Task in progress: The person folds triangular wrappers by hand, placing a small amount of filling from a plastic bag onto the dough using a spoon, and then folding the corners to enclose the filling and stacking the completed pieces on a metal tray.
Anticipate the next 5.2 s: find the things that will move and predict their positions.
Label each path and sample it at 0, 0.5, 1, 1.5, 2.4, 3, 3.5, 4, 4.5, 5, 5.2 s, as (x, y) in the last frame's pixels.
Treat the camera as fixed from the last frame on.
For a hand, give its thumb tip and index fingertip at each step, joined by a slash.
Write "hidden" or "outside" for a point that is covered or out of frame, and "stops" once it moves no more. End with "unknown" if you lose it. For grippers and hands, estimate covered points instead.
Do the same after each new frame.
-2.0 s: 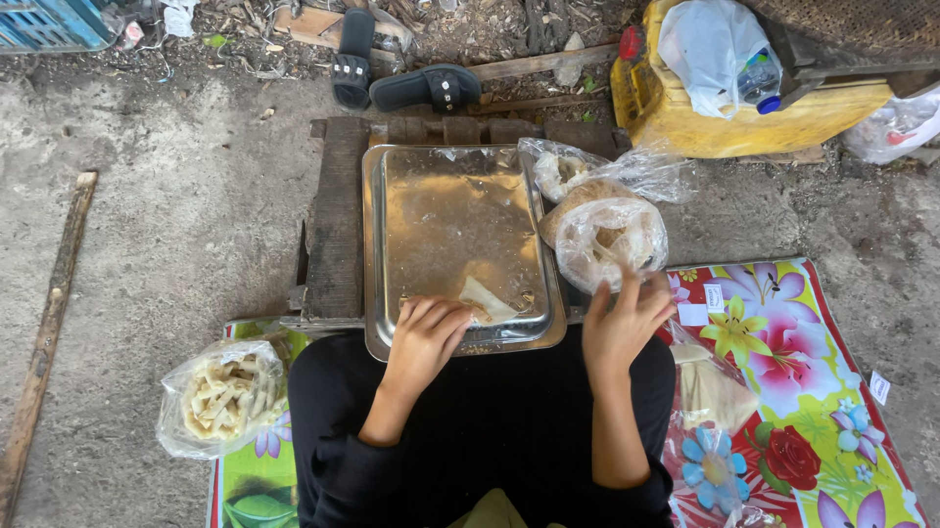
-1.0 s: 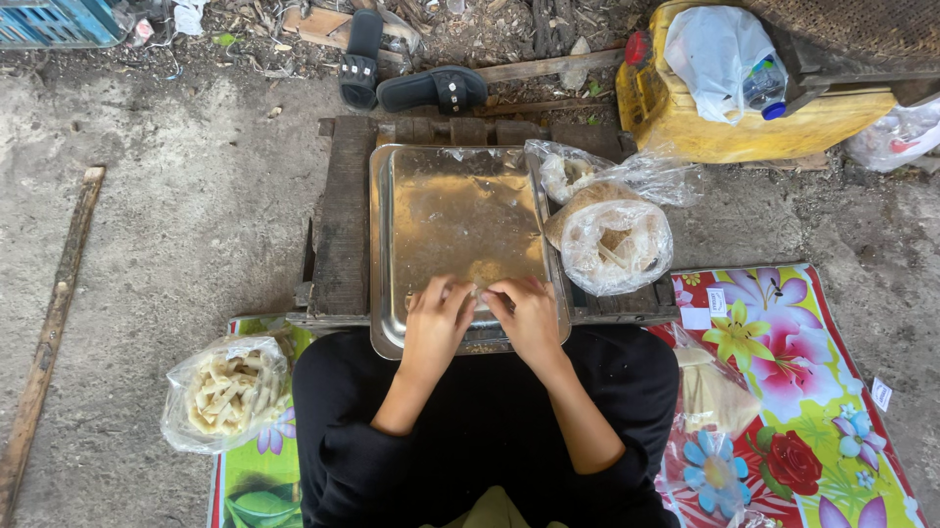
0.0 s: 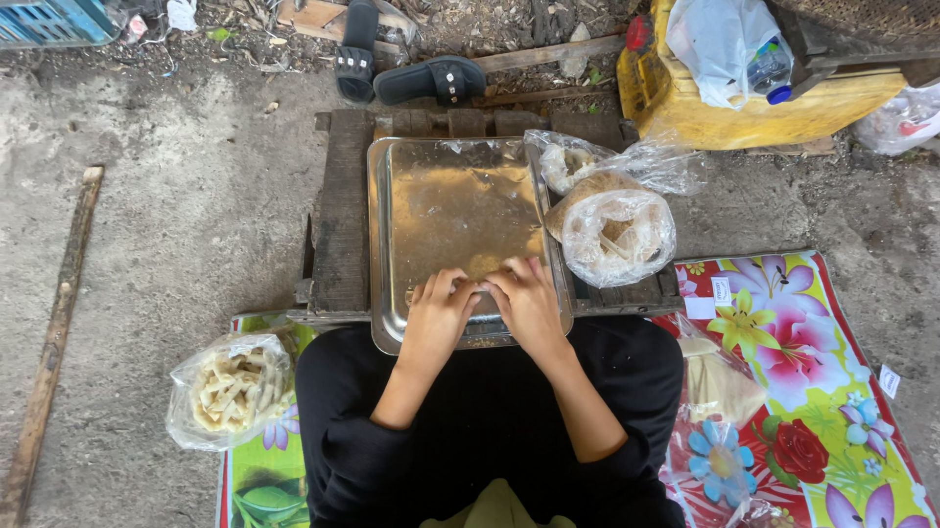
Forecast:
small filled dough roll: (480, 287) (478, 285) (481, 280) (482, 264) hidden hidden hidden hidden hidden hidden hidden
stack of triangular wrappers: hidden hidden hidden hidden hidden hidden (762, 384) (746, 400) (678, 422) (485, 317) (468, 304)
left hand: (475, 300)/(474, 288) (474, 291)/(471, 281) (477, 286)/(473, 273) (483, 277)/(476, 248) (284, 360)/(273, 343) (391, 351)/(386, 337) (396, 351)/(389, 336) (417, 352)/(413, 332) (562, 441)/(567, 378) (470, 321)/(482, 303) (461, 302)/(475, 289)
right hand: (484, 287)/(487, 281) (481, 287)/(482, 280) (488, 286)/(489, 280) (562, 262)/(564, 242) (707, 438)/(690, 439) (733, 459)/(732, 439) (754, 380)/(751, 366) (749, 432)/(744, 419) (715, 439)/(700, 425) (526, 326)/(537, 293) (509, 305)/(518, 280)

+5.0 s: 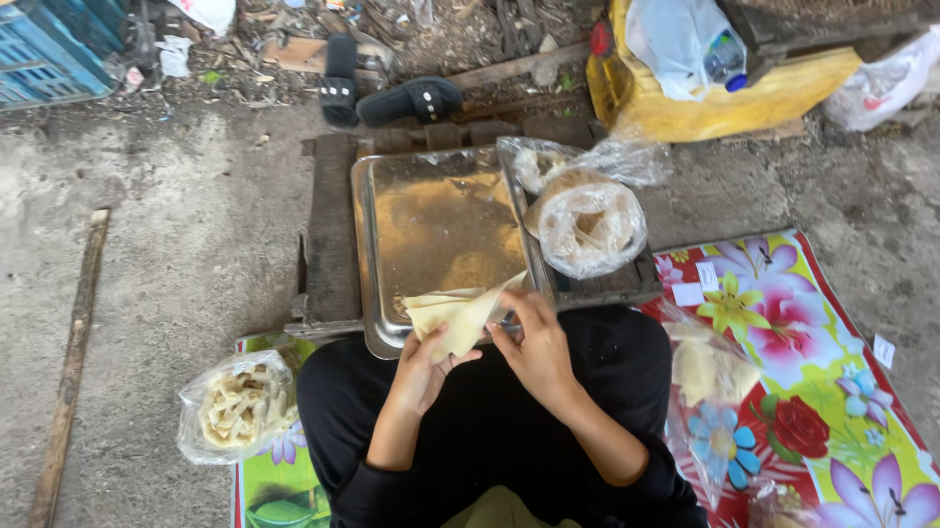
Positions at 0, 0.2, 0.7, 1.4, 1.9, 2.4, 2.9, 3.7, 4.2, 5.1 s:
stack of triangular wrappers: (452, 320) (436, 308) (394, 263) (383, 268) (391, 265) (391, 266) (387, 260) (376, 261) stops
triangular dough wrapper: hidden hidden (457, 301) (444, 278) (438, 185) (434, 181) stops
left hand: (440, 325)/(452, 309) (430, 307)/(445, 296) (384, 255)/(390, 246) (371, 261)/(376, 253) (379, 258)/(386, 250) (377, 257)/(385, 249) (363, 254)/(382, 250) (371, 261)/(370, 249) stops
right hand: (490, 323)/(497, 291) (471, 304)/(478, 279) (479, 284)/(469, 257) (447, 254)/(444, 252) (439, 171)/(444, 149) (438, 168)/(440, 154) (411, 249)/(415, 240) (463, 194)/(469, 193) (460, 198)/(472, 197) (463, 204)/(471, 203)

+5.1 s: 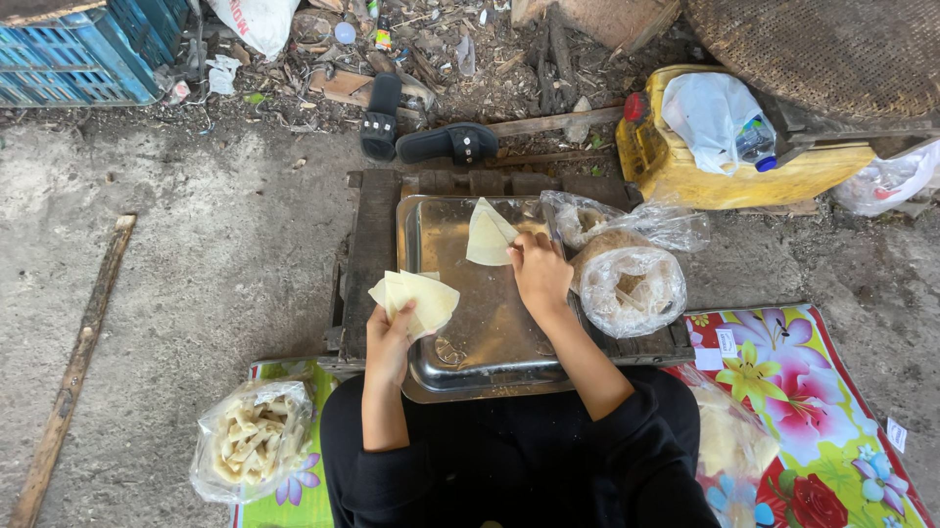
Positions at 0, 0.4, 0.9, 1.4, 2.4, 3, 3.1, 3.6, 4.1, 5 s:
stack of triangular wrappers: (417, 301) (417, 303) (417, 302) (417, 303) (432, 305) (426, 304) (424, 304) (422, 303) (348, 303) (359, 303)
triangular dough wrapper: hidden hidden hidden hidden hidden (464, 293) (458, 296) (425, 323) (430, 326) (491, 264)
left hand: (409, 302)/(410, 290) (408, 303)/(410, 290) (409, 303)/(411, 292) (408, 302)/(409, 291) (423, 304)/(429, 292) (436, 313)/(430, 293) (436, 315)/(430, 294) (420, 314)/(432, 296) (346, 306)/(343, 296) (354, 307)/(355, 296)
right hand: (508, 250)/(516, 250) (501, 261)/(505, 258) (501, 260)/(505, 260) (508, 256)/(505, 253) (459, 314)/(460, 279) (468, 307)/(465, 307) (461, 313)/(459, 311) (442, 328)/(444, 317) (439, 304)/(438, 303) (508, 260)/(509, 262)

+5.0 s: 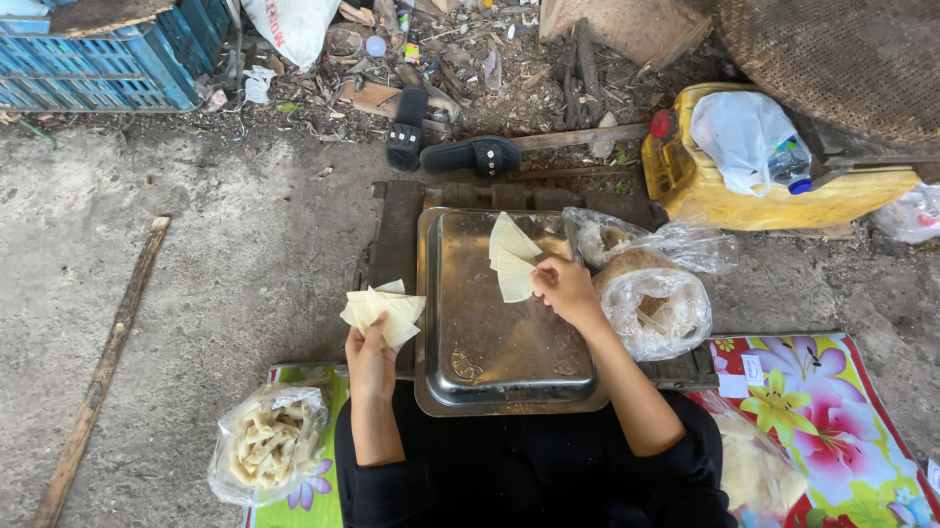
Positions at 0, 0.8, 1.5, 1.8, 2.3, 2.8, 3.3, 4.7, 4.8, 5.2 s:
stack of triangular wrappers: (383, 312) (390, 314) (423, 322) (438, 323) stops
left hand: (379, 316)/(379, 305) (386, 317)/(385, 306) (424, 326)/(422, 311) (445, 330)/(441, 315) (432, 327)/(433, 314) stops
right hand: (533, 276)/(534, 278) (537, 312)/(545, 302) (504, 338)/(511, 313) (465, 346)/(469, 337) (537, 309)/(541, 302) (536, 303)/(540, 303) (548, 297)/(547, 290) (540, 267)/(538, 261) (542, 275)/(544, 265) (529, 310)/(536, 302)

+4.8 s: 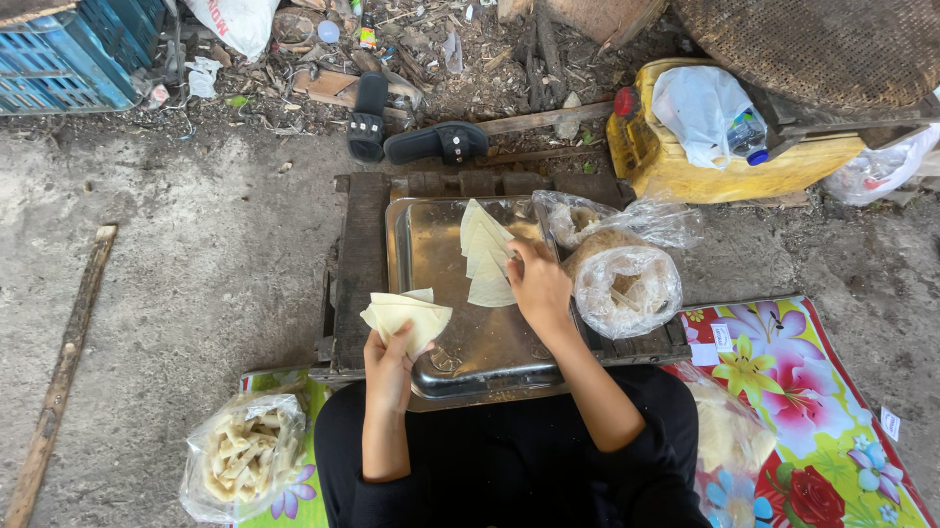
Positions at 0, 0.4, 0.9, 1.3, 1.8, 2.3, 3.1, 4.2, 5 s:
right hand: (511, 260)/(513, 249) (500, 296)/(507, 287) (511, 291)/(507, 285) (451, 332)/(449, 307) (449, 316)/(451, 305) (513, 299)/(518, 298) (488, 313)/(502, 285) (519, 333)/(530, 341) (516, 324)/(531, 332)

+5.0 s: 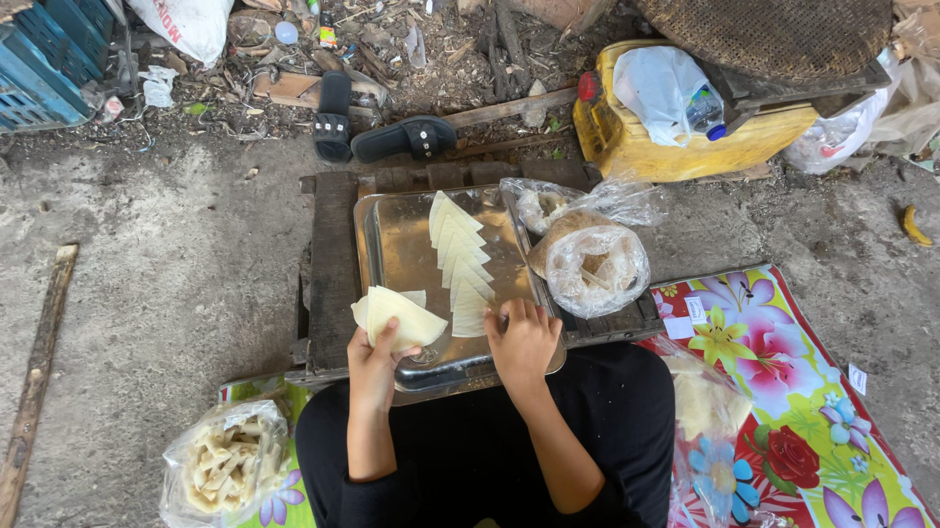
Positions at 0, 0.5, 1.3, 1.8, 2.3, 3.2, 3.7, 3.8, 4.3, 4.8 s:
stack of triangular wrappers: (398, 318) (404, 322) (397, 319) (400, 320) (400, 320) (434, 334) (387, 327) (390, 326) (424, 332) (460, 342)
triangular dough wrapper: hidden hidden hidden hidden hidden hidden (474, 349) (473, 349) (477, 345) (505, 335)
left hand: (390, 318)/(396, 306) (403, 324)/(408, 312) (384, 322)/(395, 309) (386, 322)/(398, 311) (388, 322)/(397, 310) (413, 329)/(435, 325) (364, 327)/(385, 319) (368, 326)/(388, 319) (408, 332)/(424, 323) (447, 344)/(453, 324)
right hand: (489, 311)/(505, 318) (445, 346)/(454, 307) (496, 338)/(503, 318) (496, 336)/(501, 327) (498, 336)/(501, 327) (466, 347)/(476, 340) (501, 341)/(511, 343) (501, 343)/(509, 346) (495, 337)/(514, 344) (512, 352)/(532, 305)

